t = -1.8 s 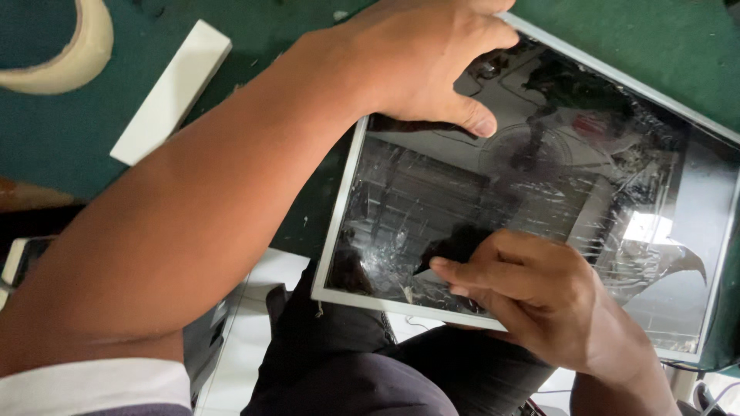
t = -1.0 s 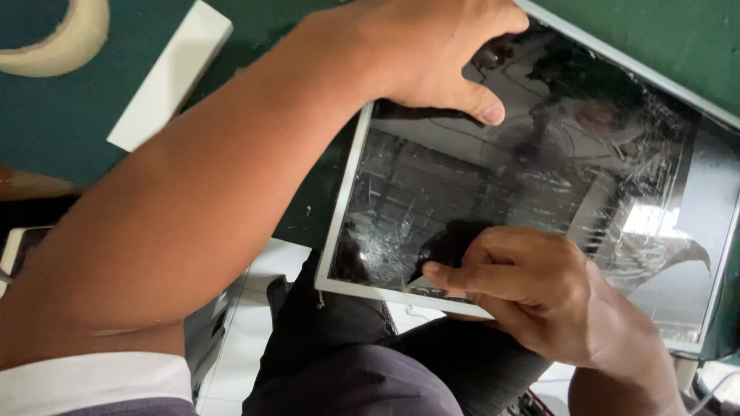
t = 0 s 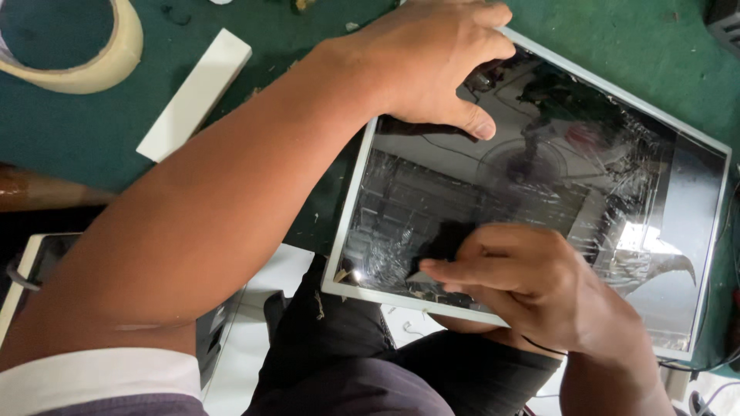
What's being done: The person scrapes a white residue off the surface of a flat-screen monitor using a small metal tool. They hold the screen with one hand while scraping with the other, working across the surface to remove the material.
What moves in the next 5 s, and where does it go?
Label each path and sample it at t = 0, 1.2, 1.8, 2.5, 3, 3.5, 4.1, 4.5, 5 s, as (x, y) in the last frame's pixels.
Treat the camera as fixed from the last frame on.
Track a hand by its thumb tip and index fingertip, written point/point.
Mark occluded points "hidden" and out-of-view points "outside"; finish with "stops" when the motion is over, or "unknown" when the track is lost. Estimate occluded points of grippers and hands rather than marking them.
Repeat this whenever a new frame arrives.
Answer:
small metal scraper blade: (420, 276) (409, 276) (423, 288) (396, 281) (407, 287) (471, 307) (538, 367) (538, 385) (528, 376)
left hand: (486, 135)/(507, 42) (469, 164)/(513, 64) (468, 166)/(513, 65) (467, 165)/(513, 65) (468, 165)/(513, 63) (465, 162)/(510, 63) (474, 288)/(466, 238) (435, 309)/(443, 320) (437, 319)/(432, 341)
right hand: (457, 281)/(425, 269) (451, 277)/(415, 268) (460, 279)/(421, 277) (435, 275)/(395, 266) (445, 277)/(400, 274) (485, 317)/(481, 289) (552, 379)/(549, 357) (552, 395)/(554, 382) (544, 388)/(544, 370)

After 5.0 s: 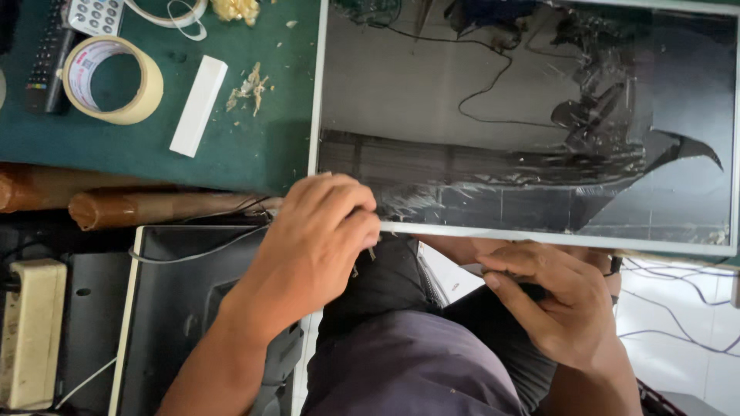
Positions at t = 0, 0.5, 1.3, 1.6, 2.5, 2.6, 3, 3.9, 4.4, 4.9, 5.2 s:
small metal scraper blade: (475, 269) (417, 201) (375, 208) (370, 206) (338, 193) (330, 191) (326, 208) (330, 204) (344, 204) (338, 199) (351, 200)
left hand: (369, 224)/(363, 239) (304, 241)/(292, 241) (328, 222)/(311, 220) (323, 221)/(301, 218) (311, 228)/(283, 215) (312, 228)/(284, 216) (312, 229)/(288, 216) (321, 226)/(290, 213) (323, 225)/(302, 210) (325, 224)/(320, 206) (325, 223)/(324, 208)
right hand: (492, 278)/(488, 261) (443, 217)/(427, 198) (404, 208)/(378, 198) (389, 215)/(370, 197) (357, 203)/(345, 189) (350, 198)/(335, 189) (355, 199)/(326, 198) (358, 193)/(329, 193) (367, 191)/(339, 195) (364, 189)/(338, 192) (375, 187)/(344, 189)

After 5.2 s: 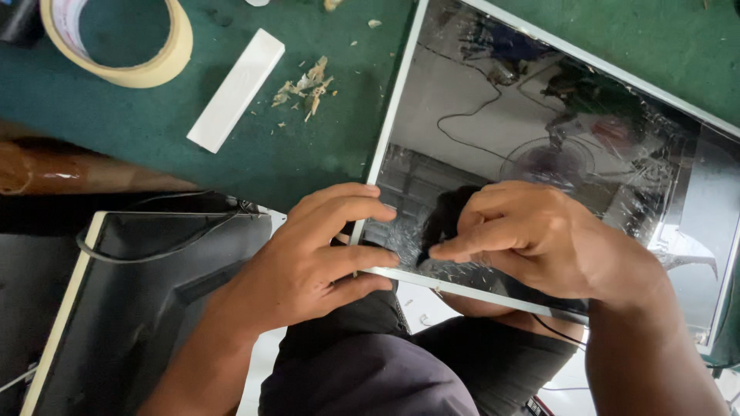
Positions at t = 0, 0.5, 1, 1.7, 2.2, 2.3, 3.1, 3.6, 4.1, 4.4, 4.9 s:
small metal scraper blade: (430, 263) (403, 252) (403, 259) (410, 259) (419, 258) (426, 263) (429, 257) (440, 266) (450, 267) (446, 256) (441, 260)
left hand: (393, 283)/(393, 264) (385, 284)/(381, 278) (365, 271)/(371, 265) (385, 279)/(357, 268) (388, 280)/(362, 271) (388, 280)/(365, 269) (390, 279)/(370, 267) (391, 280)/(371, 269) (390, 279)/(370, 270) (393, 278)/(377, 267) (391, 274)/(380, 267)
right hand: (459, 254)/(428, 251) (440, 248)/(408, 248) (437, 249)/(405, 251) (447, 238)/(412, 250) (461, 236)/(421, 248) (461, 241)/(428, 255) (466, 247)/(434, 247) (476, 256)/(446, 258) (486, 254)/(455, 261) (481, 250)/(448, 249) (476, 254)/(446, 253)

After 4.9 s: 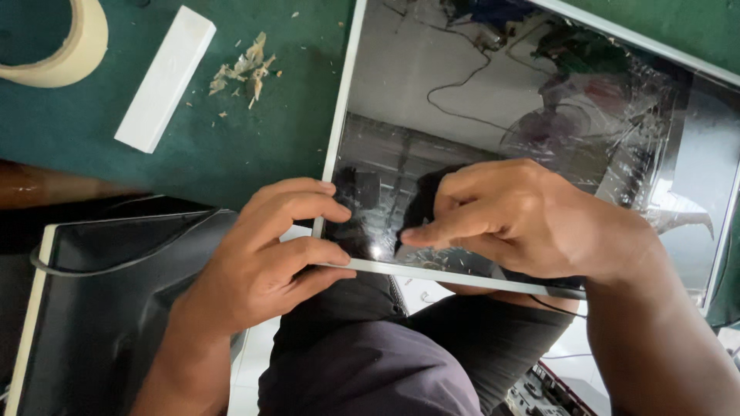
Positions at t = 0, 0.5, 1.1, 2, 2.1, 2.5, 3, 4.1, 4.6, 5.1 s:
small metal scraper blade: (406, 248) (415, 256) (422, 258) (596, 299) (593, 330) (576, 361) (527, 412) (466, 216) (472, 222) (477, 251)
left hand: (352, 268)/(339, 262) (352, 268)/(338, 262) (353, 272)/(337, 265) (444, 339)/(412, 218) (460, 377)/(447, 255) (494, 399)/(521, 295) (548, 407)/(535, 368) (398, 299)/(367, 184) (399, 291)/(366, 181) (402, 288)/(365, 181)
right hand: (443, 239)/(409, 241) (452, 244)/(417, 248) (454, 243)/(419, 246) (599, 327)/(628, 293) (594, 352)/(621, 321) (577, 373)/(588, 338) (529, 409)/(533, 391) (491, 236)/(468, 207) (497, 245)/(474, 205) (504, 259)/(475, 240)

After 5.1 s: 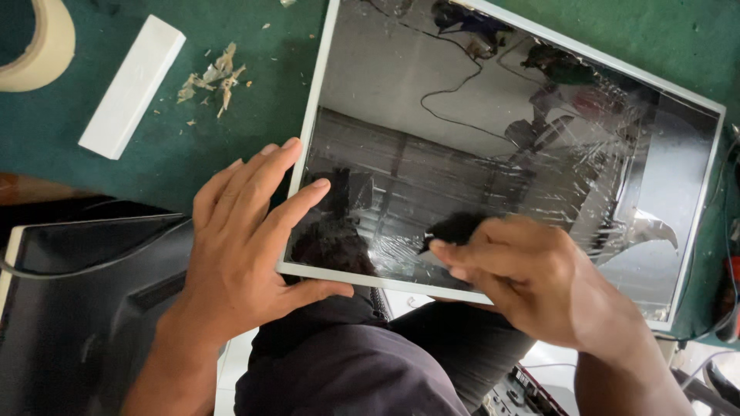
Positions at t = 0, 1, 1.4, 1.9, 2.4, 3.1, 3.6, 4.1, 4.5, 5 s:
small metal scraper blade: (432, 257) (432, 258) (430, 267) (429, 240) (423, 249) (413, 242) (425, 271) (430, 276) (424, 271) (406, 251)
right hand: (459, 265)/(430, 246) (458, 266)/(431, 250) (463, 271)/(430, 254) (457, 261)/(429, 235) (453, 261)/(419, 242) (446, 252)/(415, 234) (453, 274)/(419, 265) (460, 281)/(426, 262) (458, 273)/(424, 256) (442, 259)/(409, 242)

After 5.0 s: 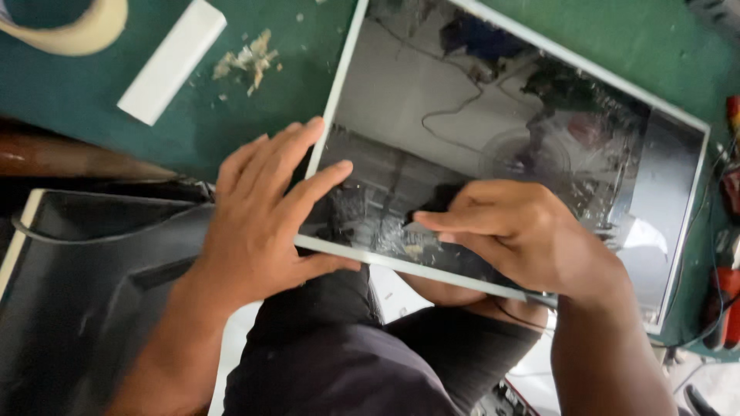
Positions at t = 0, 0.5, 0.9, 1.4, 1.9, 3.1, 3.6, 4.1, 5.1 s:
small metal scraper blade: (416, 228) (417, 238) (416, 242) (421, 254) (414, 234) (420, 260) (407, 242) (399, 238) (405, 237)
right hand: (448, 238)/(420, 217) (448, 243)/(414, 229) (449, 250)/(413, 235) (454, 252)/(415, 240) (444, 234)/(411, 224) (453, 250)/(415, 241) (445, 240)/(406, 230) (440, 234)/(401, 231) (450, 230)/(406, 230)

